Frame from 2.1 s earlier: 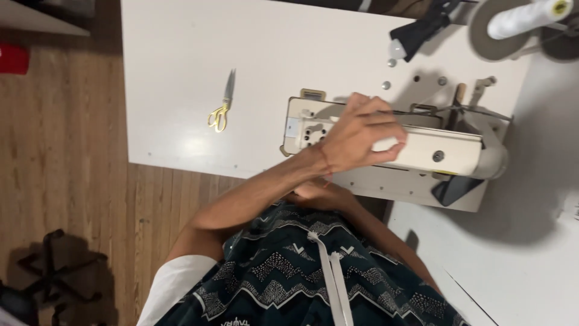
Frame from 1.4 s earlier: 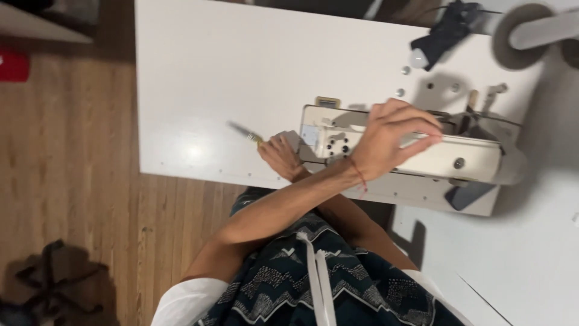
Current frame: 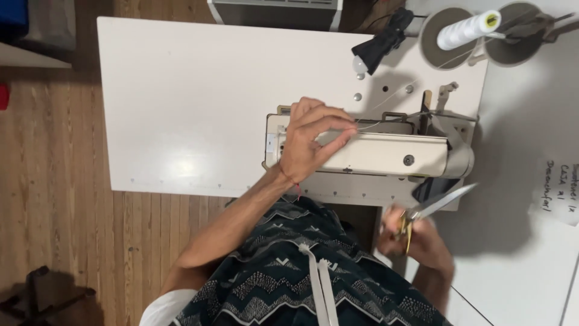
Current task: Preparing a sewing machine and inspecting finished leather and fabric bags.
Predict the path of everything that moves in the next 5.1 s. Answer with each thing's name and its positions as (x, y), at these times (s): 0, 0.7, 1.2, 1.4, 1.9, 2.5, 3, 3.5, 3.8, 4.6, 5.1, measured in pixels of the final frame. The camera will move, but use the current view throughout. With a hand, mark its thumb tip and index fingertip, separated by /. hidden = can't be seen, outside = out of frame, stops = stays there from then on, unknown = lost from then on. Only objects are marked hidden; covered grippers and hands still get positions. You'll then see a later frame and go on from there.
gold-handled scissors: (412, 217) (447, 147) (450, 142) (450, 144) (447, 144) (430, 138) (363, 164) (361, 164) (361, 164) (369, 167) (420, 141)
white thread strand: (371, 121) (369, 119) (371, 118) (370, 120) (367, 117) (367, 111) (370, 107) stops
left hand: (354, 141)/(353, 131) (359, 146)/(362, 137) (362, 149)/(363, 139) (360, 149)/(362, 138) (358, 148)/(359, 140) (355, 138)/(351, 132) stops
right hand: (379, 245)/(378, 229) (369, 142)/(406, 138) (374, 141)/(409, 135) (372, 141)/(408, 136) (372, 139)/(407, 136) (406, 152)/(397, 147) (353, 192)/(352, 189) (342, 193)/(350, 181) (343, 196)/(350, 183) (358, 193)/(362, 191) (452, 156)/(403, 166)

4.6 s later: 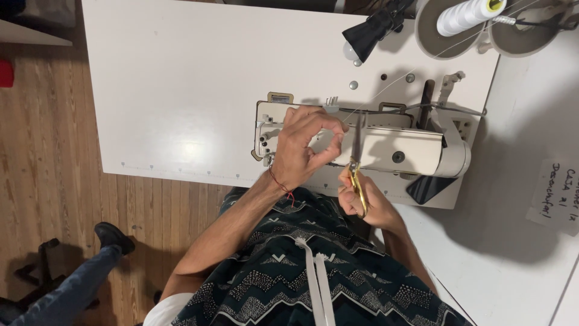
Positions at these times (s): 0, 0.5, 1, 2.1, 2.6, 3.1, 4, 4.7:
gold-handled scissors: (355, 167) (410, 144) (418, 148) (342, 157) (284, 151) (266, 125) (284, 67) (288, 67)
white thread strand: (360, 107) (362, 103) (359, 86) hidden (375, 122) stops
left hand: (341, 138)/(338, 133) (342, 133)/(340, 130) (337, 98)/(335, 95) (320, 185)/(329, 146) (296, 183)/(288, 142) (277, 150)/(267, 117) (273, 78)/(278, 63) (260, 105)/(252, 93)
right hand: (345, 192)/(350, 190) (443, 161)/(393, 168) (453, 168)/(398, 172) (316, 183)/(324, 159) (290, 174)/(291, 148) (284, 175)/(281, 141) (293, 188)/(289, 174) (353, 109)/(341, 100)

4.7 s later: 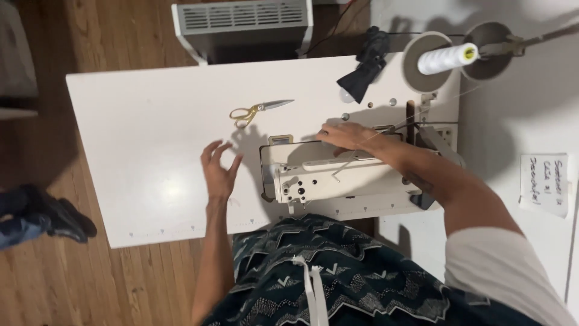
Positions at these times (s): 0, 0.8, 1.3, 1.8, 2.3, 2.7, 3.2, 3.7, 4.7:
black lamp plug: hidden hidden hidden hidden hidden hidden (463, 56) (468, 36) outside
left hand: (241, 156)/(231, 146) (251, 151)/(242, 140) (246, 149)/(237, 139) (240, 149)/(231, 140) (239, 151)/(230, 141) (241, 158)/(232, 148) (239, 164)/(231, 155) (240, 165)/(232, 154) (242, 159)/(235, 147)
right hand: (331, 144)/(318, 135) (560, 164)/outside outside outside outside (548, 118)/(559, 112) (453, 71)/(458, 60) (474, 57)/(480, 54) outside

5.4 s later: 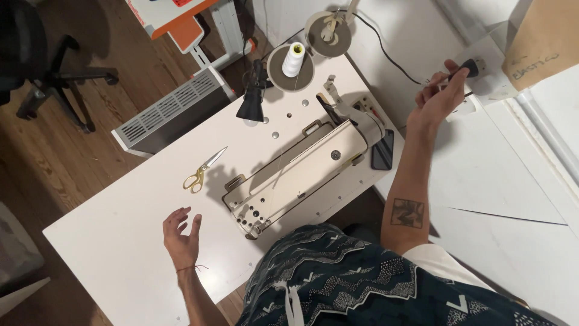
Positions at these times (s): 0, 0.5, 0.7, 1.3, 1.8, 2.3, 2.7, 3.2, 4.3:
gold-handled scissors: (203, 168) (203, 168) (203, 168) (203, 168) (203, 168) (220, 178) (214, 259) (248, 231) (248, 231)
black lamp plug: (469, 69) (465, 66) (465, 63) (478, 52) hidden hidden hidden hidden hidden
left hand: (200, 217)/(189, 210) (200, 220)/(190, 213) (196, 223)/(187, 216) (197, 226)/(187, 221) (220, 209)/(206, 198) (235, 192)/(226, 181) (232, 259)/(215, 255) (307, 202)/(300, 183) (227, 209)/(227, 209)
right hand: (470, 71)/(445, 64) (465, 67)/(441, 64) (475, 61)/(449, 65) (493, 47)/(470, 56) (401, 127)/(407, 117) (361, 196)/(351, 188) (359, 218)/(348, 212) (378, 233)/(365, 223) (352, 230)/(341, 229)

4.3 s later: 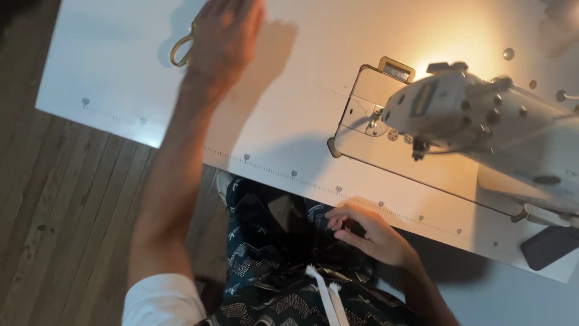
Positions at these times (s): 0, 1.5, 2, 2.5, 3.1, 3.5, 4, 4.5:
left hand: (259, 17)/(258, 15) (358, 96)/(359, 88) (351, 94)/(349, 91) (331, 52)/(331, 53) (340, 99)/(341, 81) (321, 46)/(311, 15) (359, 53)/(361, 16) (359, 89)/(368, 56)
right hand: (336, 235)/(328, 218) (382, 281)/(364, 248) (386, 267)/(370, 236) (390, 264)/(373, 231) (392, 262)/(377, 232) (389, 265)/(372, 233) (389, 258)/(377, 228) (385, 261)/(371, 230)

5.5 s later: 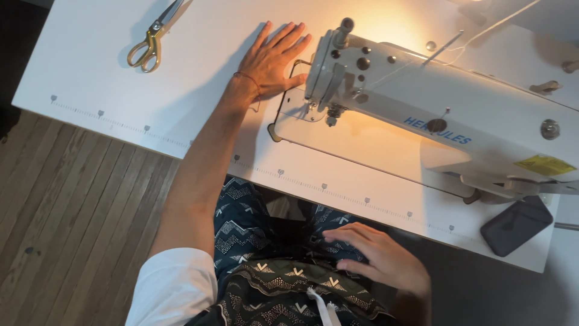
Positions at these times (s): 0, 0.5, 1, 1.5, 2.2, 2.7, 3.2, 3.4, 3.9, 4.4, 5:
left hand: (307, 77)/(307, 34) (304, 63)/(308, 28) (307, 61)/(308, 26) (303, 61)/(306, 26) (292, 65)/(299, 26) (285, 65)/(297, 26) (289, 67)/(297, 27) (287, 66)/(298, 27) (297, 61)/(298, 29) (291, 52)/(302, 31) (290, 37)/(303, 21)
right hand: (337, 268)/(325, 235) (380, 213)/(390, 201) (423, 148)/(464, 109) (425, 138)/(449, 117) (429, 140)/(448, 119) (414, 144)/(439, 119) (416, 140)/(430, 128) (413, 141)/(431, 129) (416, 144)/(436, 125) (513, 183)/(541, 178) outside/(569, 195)

